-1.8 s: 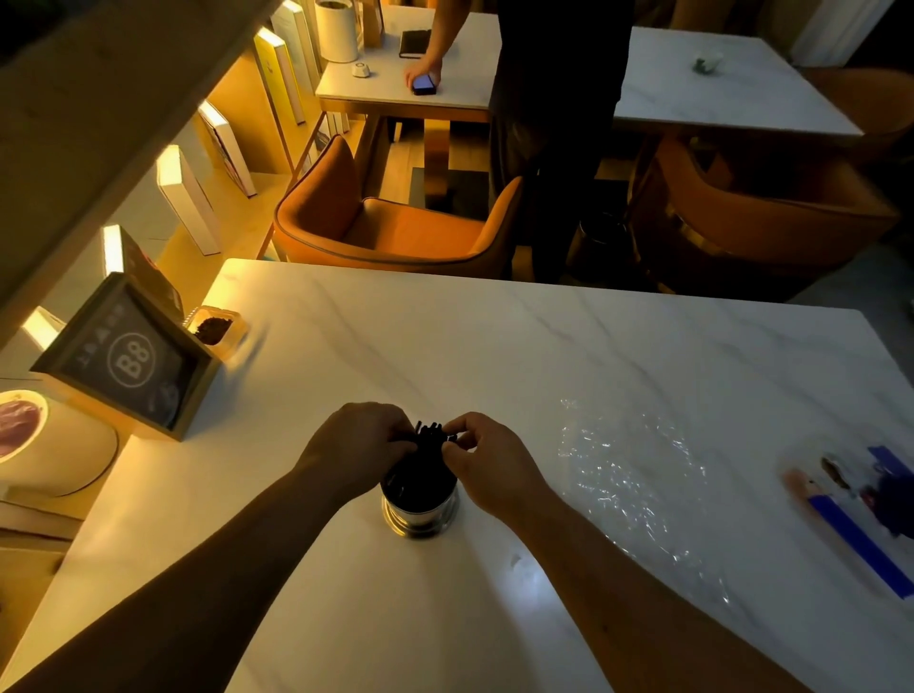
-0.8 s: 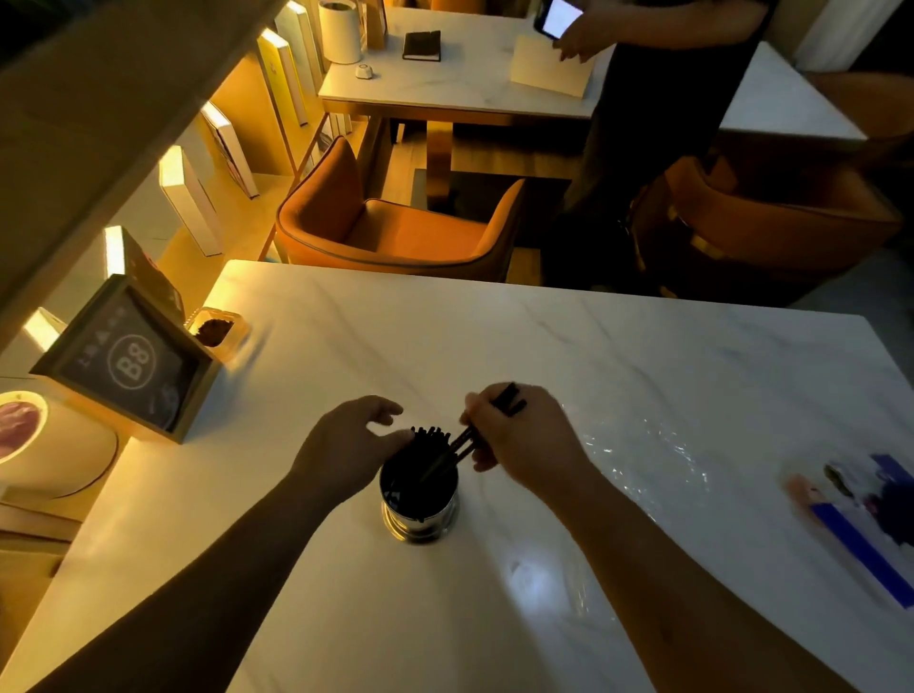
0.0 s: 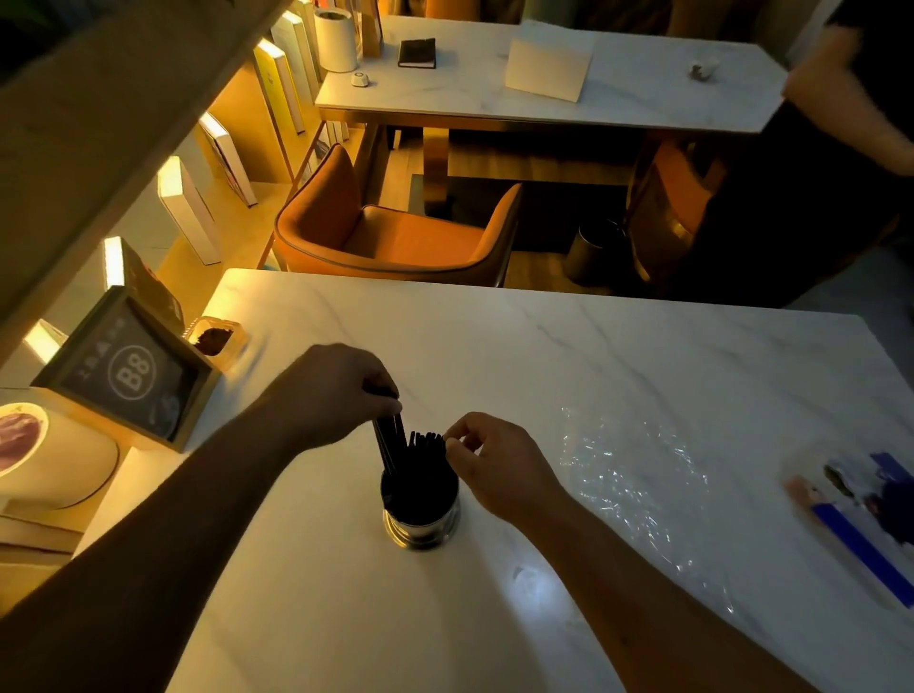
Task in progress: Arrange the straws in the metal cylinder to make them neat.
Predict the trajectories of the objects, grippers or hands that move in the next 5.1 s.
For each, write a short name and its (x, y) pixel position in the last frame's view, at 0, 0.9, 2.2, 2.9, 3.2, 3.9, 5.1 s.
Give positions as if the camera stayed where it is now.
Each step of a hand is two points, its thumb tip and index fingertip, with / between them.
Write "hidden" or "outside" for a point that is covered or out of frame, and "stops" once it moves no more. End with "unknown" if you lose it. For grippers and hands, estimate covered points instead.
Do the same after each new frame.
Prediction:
thick bunch of black straws: (388, 429) (461, 434) hidden hidden hidden hidden hidden
small bunch of black straws: hidden hidden (410, 428) (429, 377) (459, 402) hidden hidden
left hand: (396, 402)/(394, 395) (391, 464)/(396, 463) (409, 410)/(410, 405) (338, 398)/(343, 391) (384, 437)/(392, 433) (425, 457)/(404, 424) (422, 447)/(422, 431)
right hand: (449, 441)/(446, 445) (469, 400)/(456, 417) (457, 448)/(456, 443) (453, 375)/(438, 381) (469, 361)/(451, 374) (441, 423)/(449, 413) (450, 444)/(453, 432)

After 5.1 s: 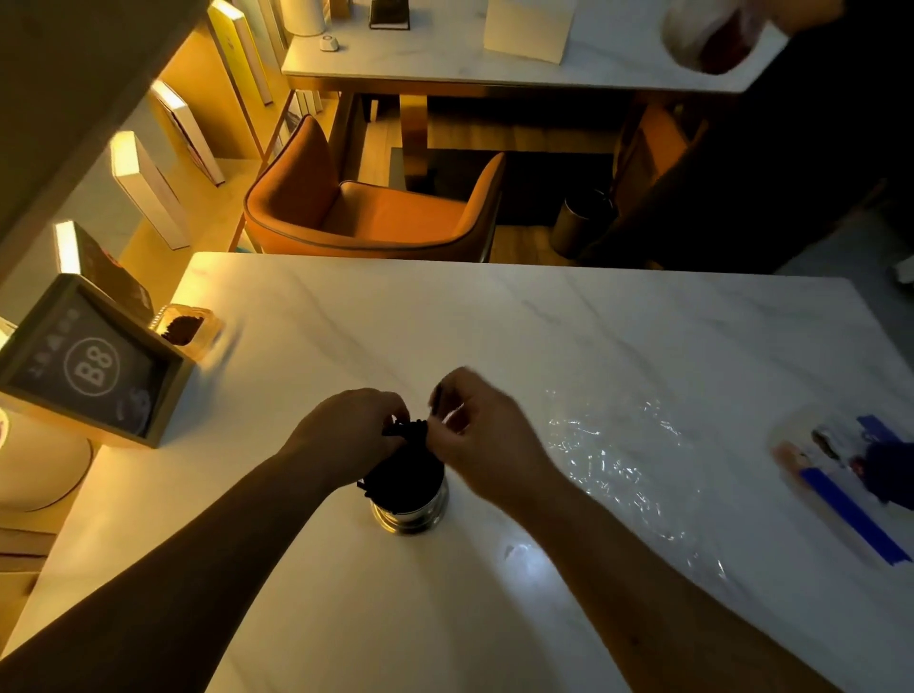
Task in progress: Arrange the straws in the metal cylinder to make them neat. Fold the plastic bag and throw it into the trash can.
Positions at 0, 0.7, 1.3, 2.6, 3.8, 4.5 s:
left hand: (406, 432)/(405, 415) (395, 422)/(391, 418) (215, 292)/(218, 286) (434, 469)/(413, 426) (421, 447)/(407, 402) (588, 479)/(563, 410)
right hand: (432, 429)/(435, 417) (431, 439)/(433, 422) (421, 417)/(426, 407) (419, 437)/(420, 442) (418, 433)/(419, 403) (648, 481)/(693, 428)

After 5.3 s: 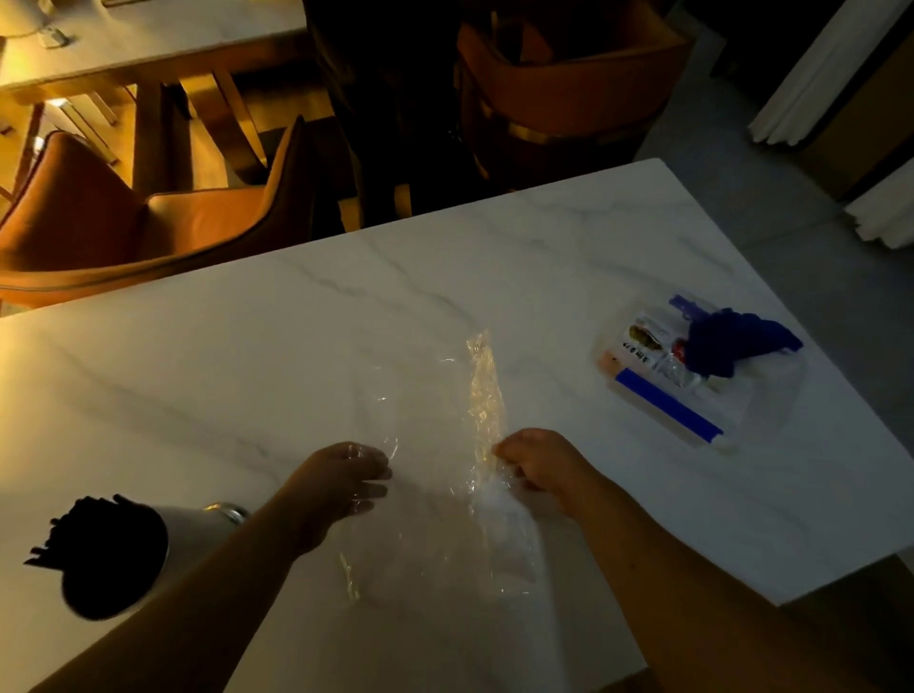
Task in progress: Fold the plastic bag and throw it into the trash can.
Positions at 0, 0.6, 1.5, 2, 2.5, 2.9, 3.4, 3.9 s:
clear plastic bag: (436, 472) (478, 436) (635, 688) (887, 489) outside outside outside outside
left hand: (380, 459)/(381, 465) (357, 419)/(378, 416) (548, 543)/(572, 490) outside/(908, 479) outside outside outside outside
right hand: (498, 448)/(501, 455) (607, 442)/(589, 439) outside/(846, 666) outside outside outside outside outside

